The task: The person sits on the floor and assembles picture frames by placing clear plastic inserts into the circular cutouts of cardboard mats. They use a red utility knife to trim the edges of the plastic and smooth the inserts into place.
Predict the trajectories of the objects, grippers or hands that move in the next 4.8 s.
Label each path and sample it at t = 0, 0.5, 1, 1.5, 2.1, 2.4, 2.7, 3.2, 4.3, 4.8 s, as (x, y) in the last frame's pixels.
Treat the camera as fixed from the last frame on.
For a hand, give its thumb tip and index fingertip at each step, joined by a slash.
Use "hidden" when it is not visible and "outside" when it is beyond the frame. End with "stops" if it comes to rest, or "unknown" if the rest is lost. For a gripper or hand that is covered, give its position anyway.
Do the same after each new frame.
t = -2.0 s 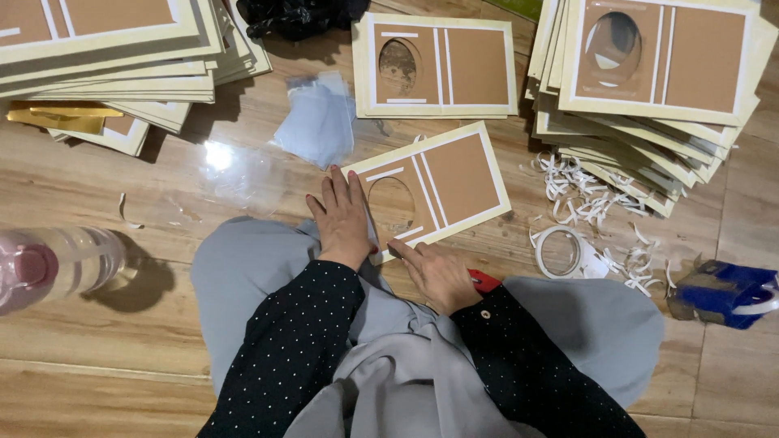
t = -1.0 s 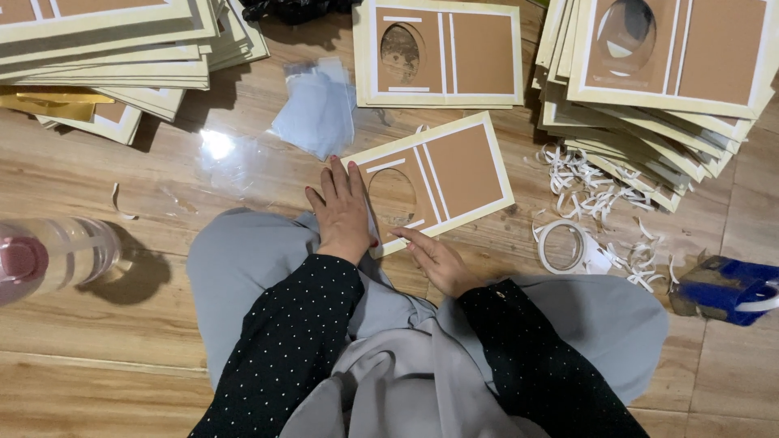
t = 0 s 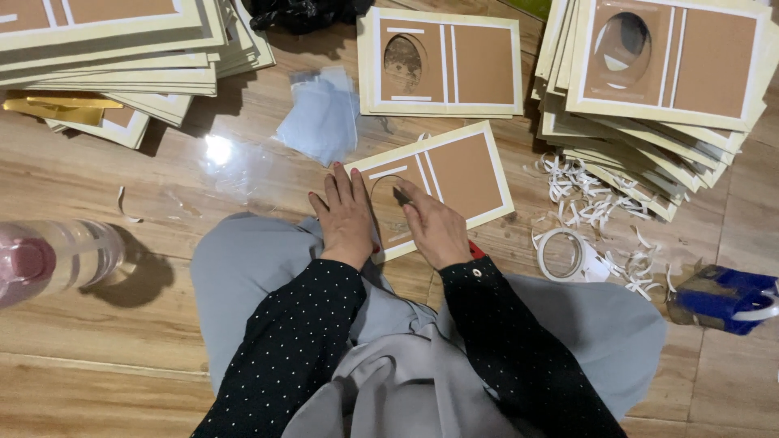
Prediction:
red utility knife: (438, 225) (425, 214) (425, 212) (426, 212) (490, 222) (513, 228) (536, 234) (575, 244) stops
clear plastic sheet: hidden hidden hidden hidden hidden hidden (325, 109) (322, 114) (420, 218) (414, 214)
left hand: (363, 247)/(353, 173) (358, 244)/(353, 174) (355, 241)/(352, 174) (355, 242)/(352, 175) (364, 246)/(353, 173) (371, 229)/(345, 171) (336, 153)/(314, 107) (306, 135)/(307, 137) (429, 243)/(424, 211) (413, 225)/(405, 224)
right hand: (411, 207)/(404, 181) (382, 195)/(373, 177) (383, 194)/(373, 176) (383, 192)/(370, 176) (513, 179)/(511, 162) (582, 206)/(606, 208) (583, 217)/(612, 221) (564, 193)/(582, 188) (442, 230)/(442, 227) (433, 221)/(435, 219)

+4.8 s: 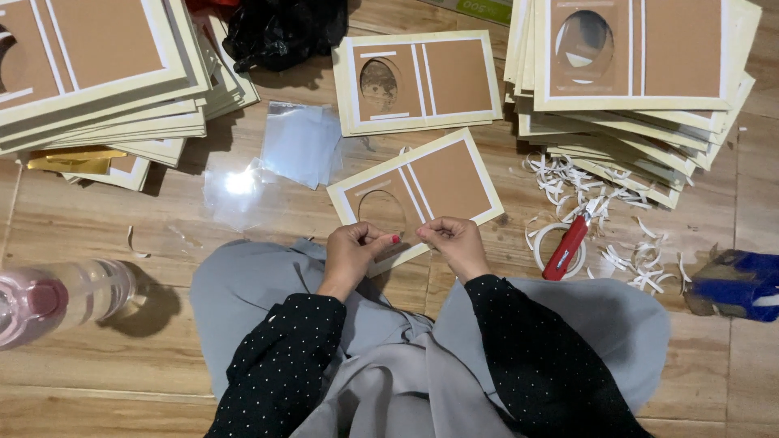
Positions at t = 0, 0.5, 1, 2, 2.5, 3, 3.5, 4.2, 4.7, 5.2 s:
left hand: (396, 239)/(390, 238) (349, 221)/(351, 218) (346, 224)/(350, 223) (352, 225)/(350, 225) (353, 226)/(349, 226) (353, 228)/(350, 226) (355, 228)/(349, 227) (354, 227)/(349, 226) (362, 236)/(349, 205) (381, 282)/(382, 253)
right hand: (418, 233)/(420, 230) (408, 213)/(409, 211) (407, 214)/(406, 212) (405, 216)/(406, 213) (404, 213)/(406, 212) (405, 213)/(405, 212) (405, 215)/(406, 213) (417, 209)/(419, 208) (419, 234)/(405, 218) (416, 260)/(404, 244)

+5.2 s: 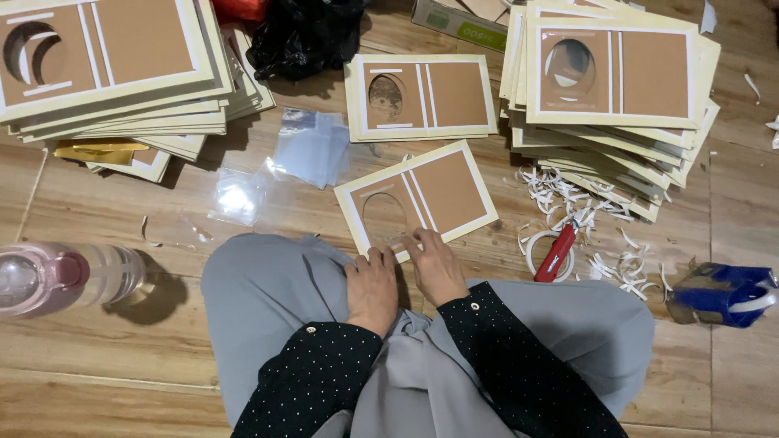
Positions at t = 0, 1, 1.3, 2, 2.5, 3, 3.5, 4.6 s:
brown cardboard mat with oval cutout: (416, 203) (416, 203) (416, 203) (418, 204) (415, 212) (413, 235) (425, 228) (617, 80)
clear plastic sheet: (385, 221) (385, 221) (385, 221) (385, 221) (384, 225) (398, 272) (411, 269) (574, 66)
left hand: (382, 277)/(384, 251) (365, 232)/(370, 197) (359, 235)/(354, 202) (396, 292)/(396, 280) (354, 207)/(341, 191) (381, 237)/(364, 226) (372, 221)/(370, 221) (376, 138)/(387, 125)
right hand: (416, 257)/(405, 242) (414, 220)/(392, 190) (418, 218)/(402, 184) (433, 247)/(423, 247) (473, 226)/(485, 209) (471, 233)/(472, 225) (460, 225)/(464, 220) (475, 209)/(470, 199)

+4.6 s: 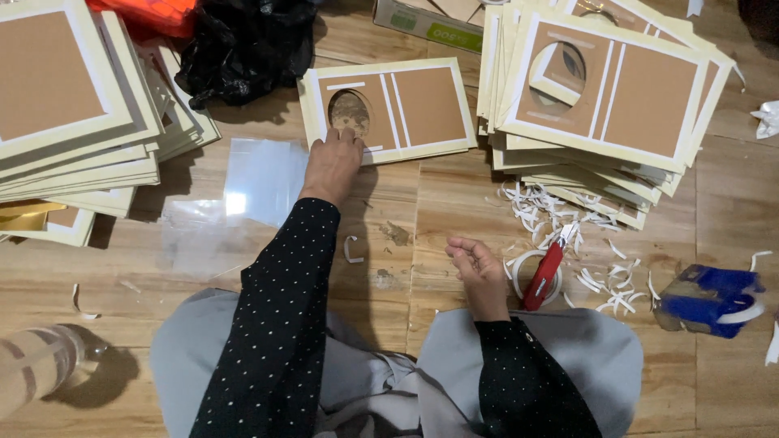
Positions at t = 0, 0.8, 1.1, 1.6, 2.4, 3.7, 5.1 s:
brown cardboard mat with oval cutout: (393, 109) (406, 257) (408, 253) stops
red utility knife: (547, 271) (546, 282) (533, 280) (511, 278) (422, 315) (422, 317) (426, 263)
left hand: (342, 163)/(353, 148) (356, 306)/(347, 254) (354, 310)/(344, 248) (359, 308)/(347, 241) (353, 308)/(345, 240) (354, 308)/(344, 241) (353, 314)/(341, 245)
right hand: (456, 250)/(450, 238) (514, 235)/(552, 222) (546, 249)/(565, 251) (539, 240)/(525, 245) (383, 321)/(369, 295) (384, 319)/(370, 294) (412, 255)/(410, 228)

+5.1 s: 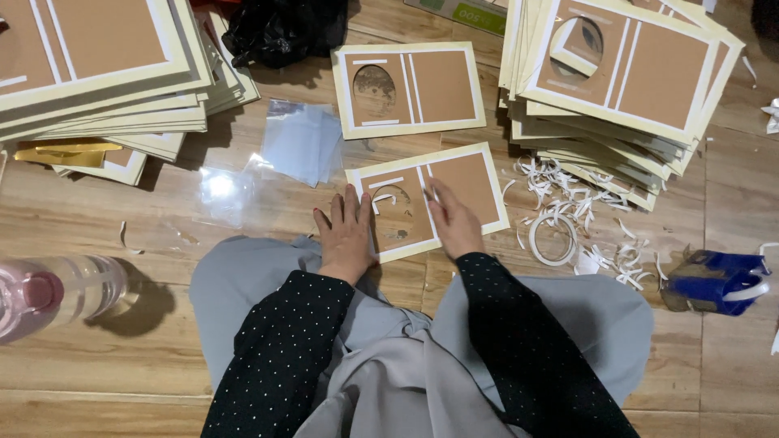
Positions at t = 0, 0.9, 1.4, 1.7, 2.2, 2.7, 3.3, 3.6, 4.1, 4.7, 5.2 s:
red utility knife: (443, 223) (411, 219) (441, 211) (409, 227) (410, 217) (412, 216) (411, 217) (412, 217) (527, 240) (550, 237) (579, 234)
curled white paper strip: (382, 197) (382, 197) (382, 197) (382, 197) (382, 197) (382, 197) (382, 197) (382, 197) (382, 197) (412, 210) (437, 220)
left hand: (373, 262)/(366, 196) (364, 257)/(365, 197) (368, 263)/(365, 196) (367, 262)/(364, 196) (370, 264)/(363, 197) (365, 263)/(363, 197) (367, 263)/(364, 198) (362, 260)/(364, 198) (380, 261)/(366, 195) (380, 200)/(379, 201) (435, 222)/(437, 218)
right hand: (433, 204)/(432, 181) (380, 200)/(370, 186) (436, 191)/(427, 171) (382, 210)/(369, 190) (383, 200)/(374, 183) (380, 199)/(373, 184) (379, 197)/(371, 184) (379, 199)/(372, 183) (559, 194)/(563, 185) (577, 205)/(606, 200) (445, 219)/(443, 212)

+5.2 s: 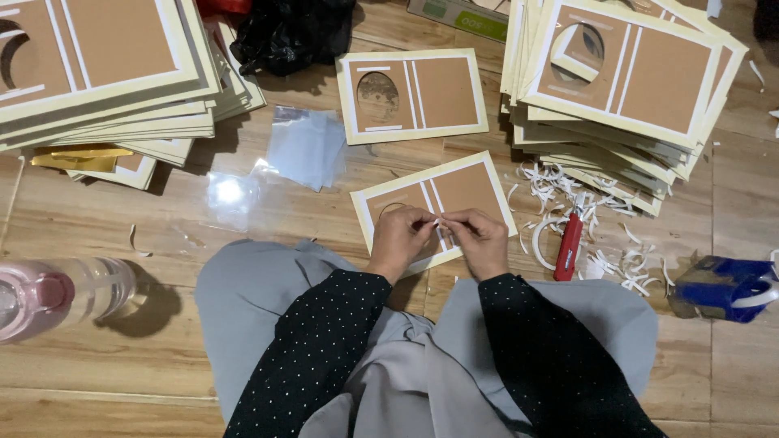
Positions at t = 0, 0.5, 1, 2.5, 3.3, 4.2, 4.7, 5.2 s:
clear plastic sheet: (230, 200) (230, 200) (242, 186) (382, 219) (428, 222) (409, 227) (402, 225) (402, 225)
curled white paper strip: (437, 224) (552, 174) hidden hidden hidden hidden hidden hidden
left hand: (435, 226)/(437, 222) (395, 193)/(384, 169) (269, 199)/(246, 174) (363, 186)/(360, 177) (270, 174)/(268, 175) (384, 236)/(383, 237) (368, 235)/(368, 239) (370, 237)/(367, 238)
right hand: (445, 222)/(442, 216) (546, 180)/(551, 176) (596, 208)/(598, 203) (385, 219)/(384, 205) (447, 216)/(447, 216) (426, 227)/(429, 223) (420, 223)/(420, 221) (421, 224)/(421, 221)

